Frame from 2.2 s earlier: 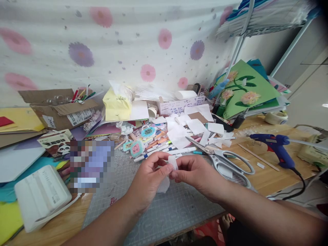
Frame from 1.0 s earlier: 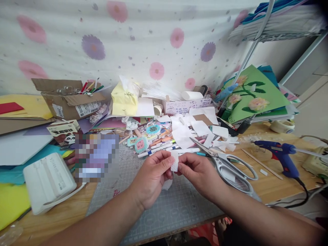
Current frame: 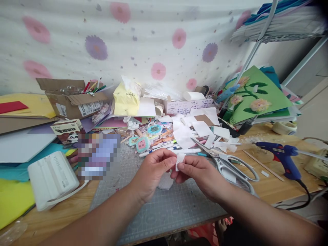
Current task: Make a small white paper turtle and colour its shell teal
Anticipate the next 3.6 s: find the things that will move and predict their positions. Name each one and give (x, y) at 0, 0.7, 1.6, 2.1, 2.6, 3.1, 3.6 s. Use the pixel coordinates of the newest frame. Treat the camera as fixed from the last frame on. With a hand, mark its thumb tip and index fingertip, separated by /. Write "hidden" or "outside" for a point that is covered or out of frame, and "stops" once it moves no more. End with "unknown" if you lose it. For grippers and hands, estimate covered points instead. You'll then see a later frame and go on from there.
white tissue paper strip: (179, 161) (176, 160) (176, 163) (175, 161) (174, 160) (171, 155) (168, 156)
large silver scissors: (220, 161) (220, 161) (220, 161) (220, 159) (202, 187) (195, 189) (191, 190)
left hand: (177, 157)/(176, 161) (177, 159)/(173, 163) (175, 156)/(170, 163) (171, 152)/(169, 160) (170, 152)/(169, 158) (167, 150)/(166, 157) (166, 150)/(166, 157)
right hand: (176, 164)/(173, 174) (173, 166)/(175, 177) (201, 167)/(196, 163) (232, 168)/(227, 154) (225, 218)/(201, 191) (214, 223)/(191, 195) (209, 218)/(186, 198)

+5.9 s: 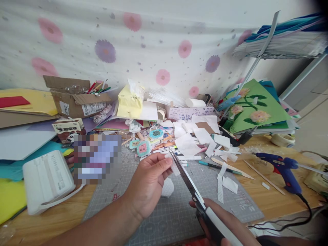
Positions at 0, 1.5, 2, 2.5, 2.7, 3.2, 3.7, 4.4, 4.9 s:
white tissue paper strip: (174, 166) (174, 169) (165, 154) (173, 164) (173, 166) (178, 159) (184, 160) (182, 159) (192, 179)
large silver scissors: hidden (198, 201) (232, 167) (226, 162) (230, 161) stops
left hand: (173, 158)/(168, 165) (174, 160)/(171, 170) (169, 152)/(166, 157) (174, 155)/(172, 161) (177, 157)/(172, 165) (177, 161)/(172, 164) (177, 162)/(174, 167) (172, 162)/(167, 163) (166, 196)/(162, 180)

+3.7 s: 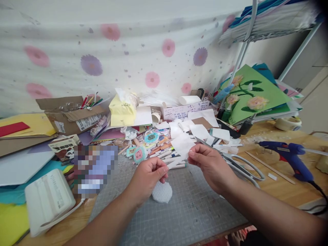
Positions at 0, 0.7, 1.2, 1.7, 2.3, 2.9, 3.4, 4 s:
white tissue paper strip: (177, 163) (176, 162) (190, 181) (188, 183) (185, 185) (196, 187) stops
round white paper turtle shell: (162, 192) (162, 192) (164, 194) (168, 176) (162, 171) (164, 164) (166, 169) (166, 176)
blue hot glue gun: (288, 154) (288, 154) (288, 154) (288, 154) (288, 154) (288, 154) (270, 165) (225, 191)
left hand: (170, 166)/(167, 172) (165, 167)/(162, 167) (163, 202)/(158, 187) (167, 177)/(169, 175) (162, 171)/(167, 168) (168, 168)/(164, 161) (169, 170)/(168, 164) (174, 177)/(175, 169)
right hand: (188, 152)/(192, 156) (190, 152)/(192, 155) (204, 181)/(194, 181) (181, 171)/(181, 174) (174, 175)/(182, 175) (280, 167)/(295, 181) unknown

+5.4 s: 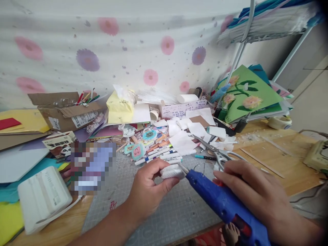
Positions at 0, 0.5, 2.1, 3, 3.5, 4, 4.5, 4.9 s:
white tissue paper strip: (193, 182) (193, 182) (193, 182) (193, 182) (197, 172) (204, 180) (189, 162) (177, 169)
round white paper turtle shell: (172, 172) (172, 177) (166, 165) (160, 160) (161, 159) (173, 176) (172, 174) (170, 174)
blue hot glue gun: (228, 206) (241, 186) (273, 139) (273, 145) stops
left hand: (177, 178)/(174, 174) (176, 180)/(175, 170) (170, 166)/(169, 159) (164, 160)/(161, 154) (164, 163)/(164, 156) (177, 183)/(178, 174) (174, 176)/(177, 169) (167, 175)/(174, 167)
right hand: (228, 188)/(214, 178) (220, 194)/(223, 200) (265, 139)/(265, 136) (194, 179)/(192, 179) (191, 168)/(184, 166) (189, 174)/(186, 172) (192, 166)/(188, 168) (187, 183)/(179, 175)

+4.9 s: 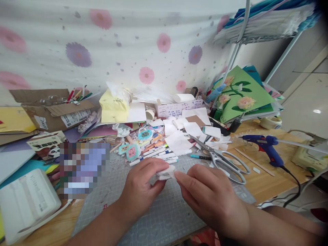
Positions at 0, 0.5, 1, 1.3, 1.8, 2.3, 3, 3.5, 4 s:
white tissue paper strip: (172, 171) (170, 169) (173, 187) (175, 190) (163, 170) (164, 168) (164, 166) (168, 171) (174, 198)
round white paper turtle shell: (165, 174) (164, 173) (163, 172) (164, 173) (159, 162) (160, 163) (159, 162) (163, 166) (163, 169)
thin blue paintbrush: hidden hidden hidden hidden hidden hidden (199, 155) (223, 155) (203, 156)
left hand: (162, 175)/(170, 167) (161, 174)/(169, 167) (161, 175)/(169, 166) (161, 175)/(169, 167) (160, 166)/(160, 159) (163, 167)/(162, 161) (163, 166)/(162, 163) (161, 172)/(166, 166) (165, 174)/(169, 166)
right hand: (182, 183)/(175, 175) (181, 183)/(175, 184) (187, 186)/(174, 176) (185, 184)/(172, 177) (217, 158)/(213, 160) (199, 149)/(198, 152) (199, 144)/(202, 144) (223, 155)/(224, 151) (203, 157)/(205, 154)

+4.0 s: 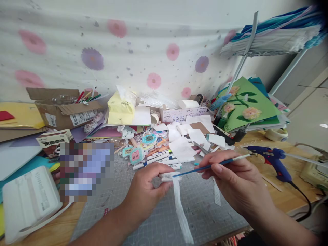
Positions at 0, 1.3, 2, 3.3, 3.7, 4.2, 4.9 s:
white tissue paper strip: (180, 208) (175, 212) (171, 200) (184, 185) (182, 187) (180, 194) (183, 173)
round white paper turtle shell: (169, 176) (170, 182) (162, 177) (175, 183) (170, 181) (165, 180) (175, 183)
thin blue paintbrush: (213, 166) (220, 172) (199, 188) (197, 171) (199, 177) (200, 186) (202, 172)
left hand: (170, 181)/(174, 173) (172, 186)/(176, 179) (166, 178)/(169, 176) (177, 187)/(170, 180) (178, 181)/(169, 178) (173, 180)/(170, 179) (177, 181)/(170, 179)
right hand: (212, 167)/(214, 164) (214, 176)/(215, 175) (188, 197)/(185, 197) (186, 168)/(189, 179) (184, 190)/(191, 190) (182, 202)/(195, 205) (188, 168)/(194, 178)

